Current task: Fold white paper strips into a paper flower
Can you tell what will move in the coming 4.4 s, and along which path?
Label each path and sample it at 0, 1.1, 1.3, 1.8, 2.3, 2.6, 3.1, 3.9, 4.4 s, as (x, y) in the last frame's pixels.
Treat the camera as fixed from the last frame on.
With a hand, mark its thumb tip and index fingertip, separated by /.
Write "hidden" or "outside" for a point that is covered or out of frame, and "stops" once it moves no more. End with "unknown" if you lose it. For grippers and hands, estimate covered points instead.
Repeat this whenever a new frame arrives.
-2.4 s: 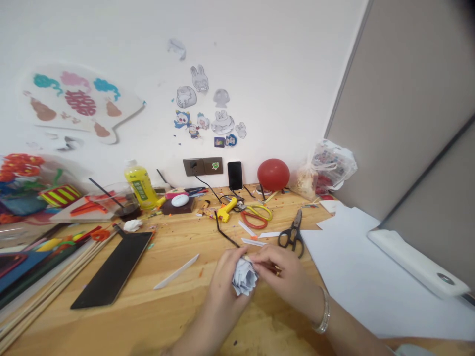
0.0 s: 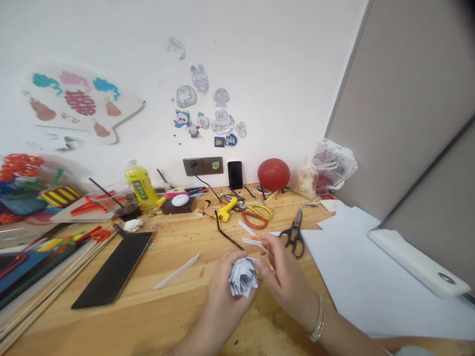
thin wooden stick: (268, 256) (264, 268) (266, 268) (265, 267) (266, 265) (266, 266) (267, 269) (267, 269) (265, 265)
right hand: (259, 259)/(257, 241) (255, 267)/(247, 268) (256, 265)/(250, 268) (254, 264)/(252, 272) (264, 257)/(257, 260) (261, 262)/(249, 255) (255, 263)/(254, 270) (252, 267)/(252, 275) (256, 262)/(251, 267)

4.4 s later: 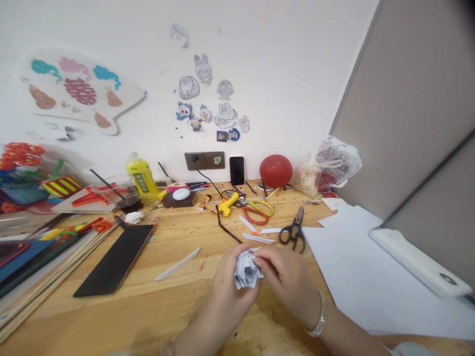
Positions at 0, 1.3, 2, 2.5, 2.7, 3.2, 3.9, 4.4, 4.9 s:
white paper flower: (247, 270) (252, 274) (253, 276) (254, 275) (253, 274) (254, 274) (256, 279) (248, 264) (240, 260)
thin wooden stick: (266, 260) (270, 264) (281, 260) (281, 261) (280, 261) (282, 261) (283, 261) (279, 239) (264, 255)
left hand: (253, 275)/(250, 249) (250, 283)/(264, 255) (247, 285)/(263, 257) (246, 287)/(262, 257) (246, 285)/(262, 258) (246, 284)/(260, 255) (249, 287)/(265, 259) (253, 274)/(253, 247) (252, 267)/(237, 240)
right hand: (257, 257)/(251, 262) (262, 269)/(261, 271) (260, 266)/(259, 270) (260, 264)/(263, 272) (262, 266)/(259, 269) (260, 263)/(260, 269) (257, 262)/(262, 269) (276, 237)/(273, 239) (264, 254)/(255, 255)

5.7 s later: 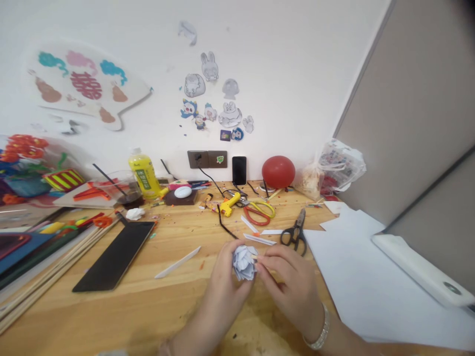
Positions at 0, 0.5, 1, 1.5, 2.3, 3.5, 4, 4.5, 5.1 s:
thin wooden stick: (266, 263) (267, 263) (264, 266) (264, 265) (264, 264) (271, 247) (263, 263) stops
left hand: (246, 270)/(244, 245) (247, 270)/(245, 245) (243, 270)/(243, 246) (242, 271)/(244, 247) (243, 269)/(249, 247) (246, 264)/(235, 238) (246, 264)/(234, 240) (243, 269)/(243, 245) (240, 270)/(247, 247)
right hand: (261, 264)/(257, 264) (260, 260)/(255, 263) (258, 267)/(256, 265) (259, 268)/(252, 270) (258, 260)/(254, 267) (269, 241)/(267, 241) (259, 264)/(250, 262) (257, 265)/(251, 264) (259, 262)/(255, 267)

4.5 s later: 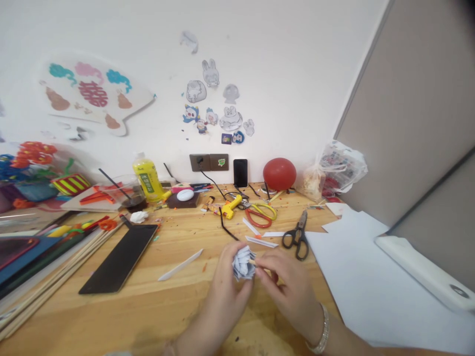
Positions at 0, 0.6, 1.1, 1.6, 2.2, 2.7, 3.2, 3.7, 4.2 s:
thin wooden stick: (265, 268) (267, 267) (269, 264) (267, 256) (267, 269) (266, 266) (267, 256) (268, 260) (265, 264)
left hand: (245, 271)/(245, 247) (243, 272)/(249, 249) (243, 276)/(251, 251) (243, 277)/(252, 252) (242, 277)/(252, 251) (243, 275)/(253, 250) (246, 280)/(257, 253) (244, 275)/(251, 249) (243, 275)/(249, 248)
right hand: (259, 267)/(253, 266) (261, 264)/(257, 270) (258, 264)/(260, 270) (257, 258)/(259, 260) (258, 267)/(257, 273) (261, 264)/(256, 269) (258, 261)/(258, 257) (263, 258)/(257, 261) (263, 264)/(259, 268)

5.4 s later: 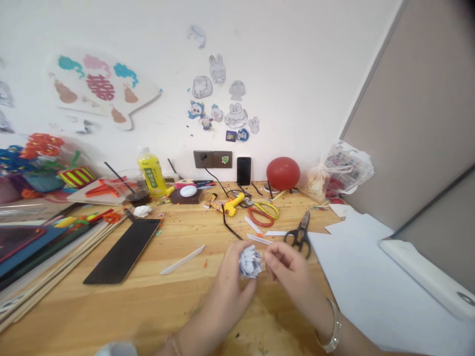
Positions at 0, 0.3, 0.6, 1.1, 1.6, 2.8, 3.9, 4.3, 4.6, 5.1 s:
white paper flower: (250, 262) (248, 257) (252, 267) (251, 272) stops
thin wooden stick: (270, 255) (277, 248) (273, 260) (270, 265) (270, 268) (281, 265) (262, 270) (259, 273) (260, 271) (265, 274)
left hand: (247, 274)/(251, 247) (250, 268)/(249, 243) (251, 289)/(255, 245) (248, 260)/(253, 244) (249, 263)/(257, 248) (248, 262)/(257, 250) (248, 264)/(257, 256) (246, 262)/(254, 255) (246, 261)/(253, 255) (249, 264)/(257, 259)
right hand: (265, 252)/(268, 266) (278, 246)/(273, 248) (266, 257)/(260, 262) (262, 265)/(258, 269) (258, 275)/(264, 272) (259, 272)/(259, 273) (257, 271)/(256, 277) (256, 274)/(257, 281) (257, 272)/(258, 279) (257, 270)/(258, 276)

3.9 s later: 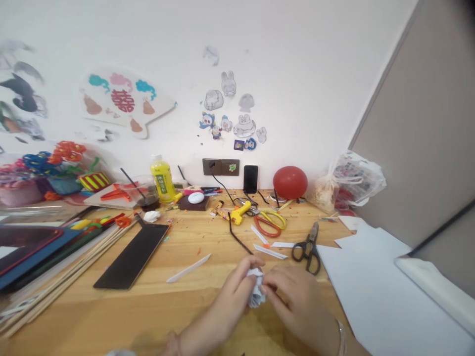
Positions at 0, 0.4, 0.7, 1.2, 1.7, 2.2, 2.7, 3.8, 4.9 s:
thin wooden stick: (271, 287) (268, 290) (268, 287) (274, 291) (276, 287) (278, 288) (279, 289) (289, 288) (286, 284)

